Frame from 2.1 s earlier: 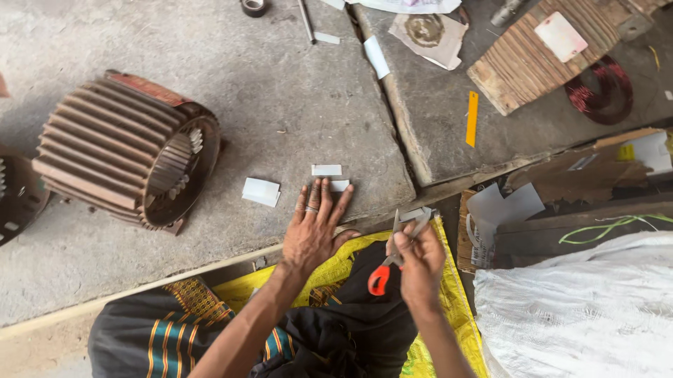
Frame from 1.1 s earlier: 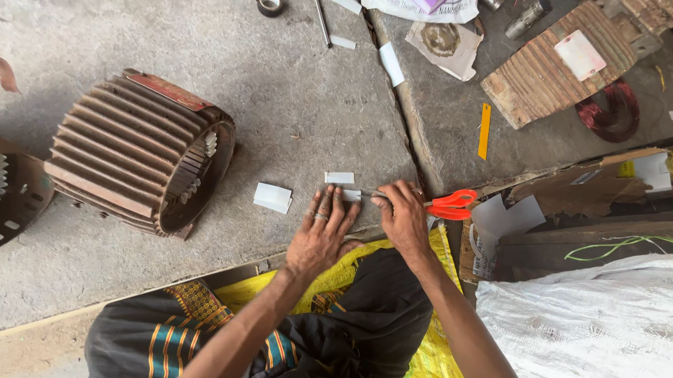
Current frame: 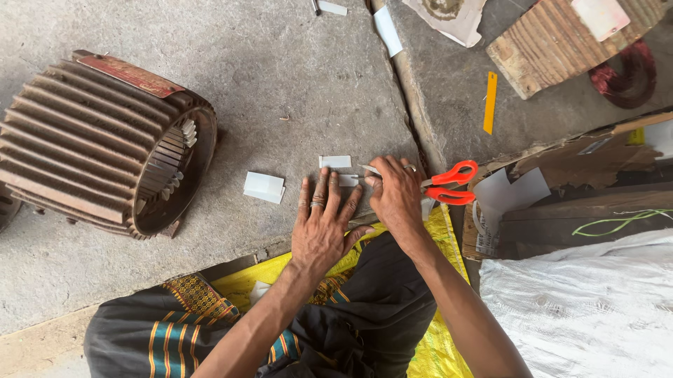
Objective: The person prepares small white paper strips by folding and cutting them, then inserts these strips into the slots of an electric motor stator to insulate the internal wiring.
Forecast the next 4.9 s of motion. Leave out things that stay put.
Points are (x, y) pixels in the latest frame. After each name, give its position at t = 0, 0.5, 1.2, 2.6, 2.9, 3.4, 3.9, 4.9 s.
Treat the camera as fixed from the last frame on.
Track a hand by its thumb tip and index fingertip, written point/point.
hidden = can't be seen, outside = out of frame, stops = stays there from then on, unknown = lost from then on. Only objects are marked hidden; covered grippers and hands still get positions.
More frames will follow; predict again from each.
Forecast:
orange-handled scissors: (414, 186) (419, 199) (415, 201) (418, 199) (419, 202) (414, 207) (418, 203) (421, 196)
left hand: (372, 230)/(359, 184) (372, 240)/(359, 194) (367, 237)/(356, 191) (351, 211)/(351, 180) (343, 217)/(352, 186) (346, 205)/(355, 190) (346, 200)/(351, 196) (353, 189)/(358, 180)
right hand: (374, 178)/(372, 170) (378, 182)/(376, 178) (372, 180)/(375, 174) (384, 199)/(369, 189) (384, 193)/(371, 186) (385, 207)/(373, 195) (382, 206)/(373, 193) (388, 194)/(373, 186)

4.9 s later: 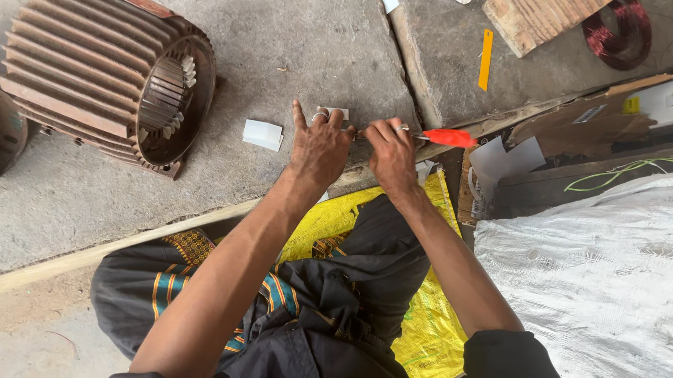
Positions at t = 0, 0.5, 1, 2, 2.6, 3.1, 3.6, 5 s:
orange-handled scissors: (413, 136) (411, 140) (425, 124) (425, 110) stops
small white paper strip: hidden hidden hidden (318, 228) (313, 254) (306, 282) (295, 281) (291, 279)
left hand: (347, 136)/(352, 131) (347, 138)/(348, 134) (338, 165)/(341, 134) (313, 236)/(317, 231) (287, 277)/(284, 251) (290, 298)/(289, 274) (279, 295)/(281, 267) (280, 285)/(283, 268)
right hand: (381, 144)/(366, 134) (380, 145)/(367, 137) (386, 138)/(371, 129) (332, 222)/(314, 214) (305, 266)/(317, 230) (292, 295)/(303, 255) (309, 281)/(297, 276) (284, 292)/(289, 267)

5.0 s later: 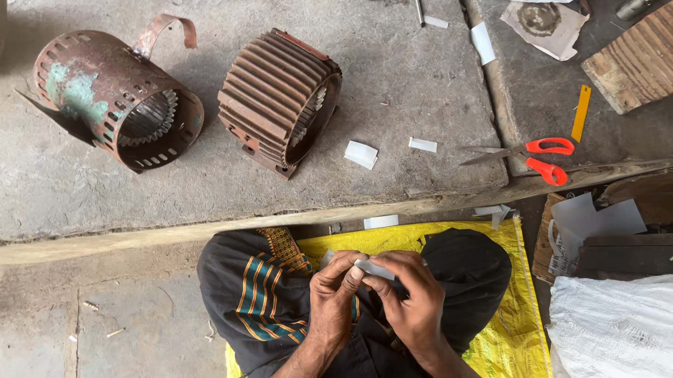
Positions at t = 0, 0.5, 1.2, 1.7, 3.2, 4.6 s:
small white paper strip: (374, 270) (370, 267) (374, 279) (372, 278) hidden (324, 127)
left hand: (362, 274)/(366, 260) (365, 280)/(363, 258) (367, 283)/(368, 271) (365, 283)/(367, 274) (226, 142)/(228, 136) (230, 147)/(231, 141)
right hand: (370, 277)/(378, 257) (381, 276)/(382, 267) (378, 284)/(383, 272) (375, 279)/(381, 273) (321, 122)/(322, 120) (318, 132)/(325, 112)

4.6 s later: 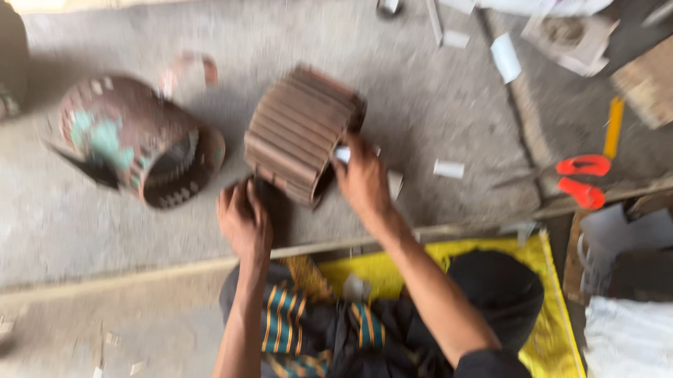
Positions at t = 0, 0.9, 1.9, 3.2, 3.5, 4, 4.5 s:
left hand: (249, 185)/(249, 176) (252, 189)/(249, 183) (255, 187)/(252, 180) (253, 183)/(249, 180) (253, 184)/(250, 181) (222, 155)/(240, 139) (253, 132)/(266, 135)
right hand: (337, 159)/(344, 140) (335, 166)/(340, 153) (337, 160)/(338, 157) (331, 163)/(337, 152) (334, 160)/(338, 157) (346, 170)/(346, 156) (348, 194)/(347, 176)

